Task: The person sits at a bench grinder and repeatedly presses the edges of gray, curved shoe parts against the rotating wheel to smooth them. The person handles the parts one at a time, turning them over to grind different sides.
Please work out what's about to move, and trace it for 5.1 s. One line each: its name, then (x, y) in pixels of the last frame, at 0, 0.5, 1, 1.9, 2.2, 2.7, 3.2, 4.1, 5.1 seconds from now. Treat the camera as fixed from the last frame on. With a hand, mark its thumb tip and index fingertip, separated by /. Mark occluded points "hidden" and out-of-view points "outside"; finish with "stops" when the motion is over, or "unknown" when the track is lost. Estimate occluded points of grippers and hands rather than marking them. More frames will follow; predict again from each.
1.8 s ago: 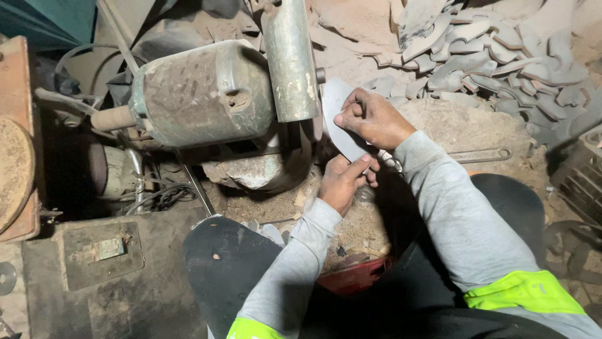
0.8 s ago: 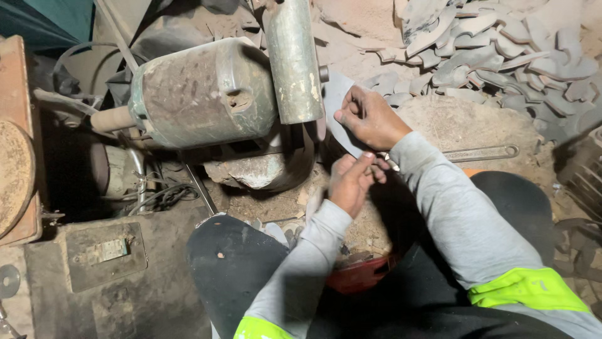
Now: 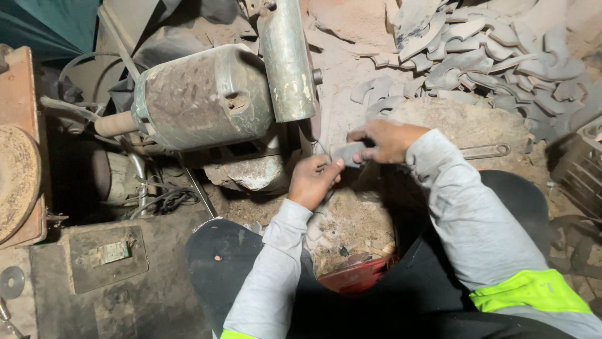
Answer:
gray curved shoe part: (344, 156) (347, 137) (344, 130) (347, 157) (350, 134) (345, 127) (344, 130) (360, 143) (347, 127)
left hand: (340, 164)/(339, 171) (346, 171)/(353, 174) (336, 163)/(344, 168) (336, 197)/(336, 189) (390, 166)/(396, 169) (393, 162)/(389, 175) (400, 161)/(398, 175) (377, 170)/(377, 168) (392, 156)/(397, 159)
right hand: (357, 160)/(351, 140) (339, 120)/(342, 117) (335, 110)/(335, 102) (348, 142)/(342, 133) (340, 123)/(342, 121) (335, 118)/(340, 114) (338, 121)/(345, 119) (356, 131)/(356, 114) (340, 108)/(345, 103)

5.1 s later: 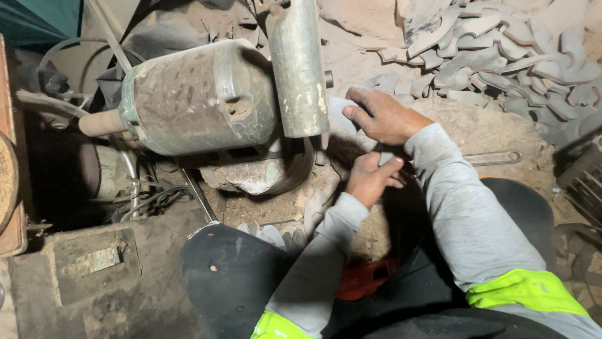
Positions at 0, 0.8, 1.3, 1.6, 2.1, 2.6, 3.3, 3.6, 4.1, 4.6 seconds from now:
gray curved shoe part: (352, 128) (349, 144) (344, 136) (341, 123) (348, 161) (344, 144) (340, 131) (344, 163) (348, 157) (344, 144)
left hand: (398, 160)/(402, 162) (371, 164)/(374, 155) (366, 154)/(377, 152) (361, 143)/(373, 139) (369, 181)/(375, 169) (366, 162)/(376, 157) (364, 151)/(377, 149) (357, 190)/(359, 178) (345, 187)/(342, 186) (335, 167)/(327, 165)
right hand: (346, 109)/(351, 102) (347, 113)/(351, 115) (340, 106)/(348, 110) (338, 92)/(345, 95) (343, 131)/(350, 123) (338, 116)/(345, 111) (335, 103)/(347, 101) (351, 152)/(354, 142) (371, 142)/(371, 139) (368, 152)/(358, 144)

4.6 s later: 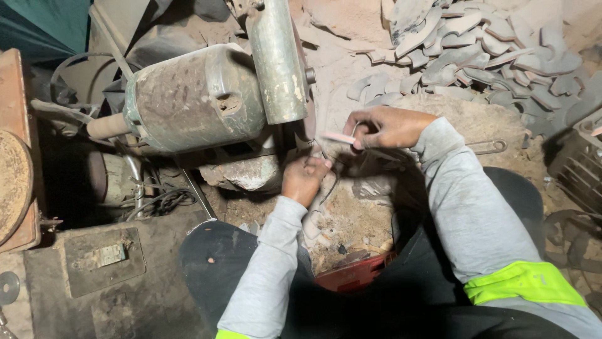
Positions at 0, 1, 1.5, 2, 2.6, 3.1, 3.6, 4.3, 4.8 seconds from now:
gray curved shoe part: (337, 141) (325, 109) (324, 110) (325, 135) (327, 130) (332, 158) (326, 135) (325, 134) (333, 135)
left hand: (330, 164)/(322, 163) (331, 149)/(328, 152) (330, 147)/(329, 146) (337, 170)/(335, 156) (337, 168)/(327, 146) (331, 185)/(321, 161) (338, 175)/(332, 152) (337, 170)/(328, 146) (332, 171)/(322, 148)
right hand: (358, 146)/(349, 140) (328, 121)/(331, 106) (325, 119)/(329, 104) (327, 143)/(333, 135) (327, 138)/(331, 122) (345, 168)/(336, 149) (328, 145)/(331, 126) (326, 139)/(330, 124) (344, 149)/(335, 126)

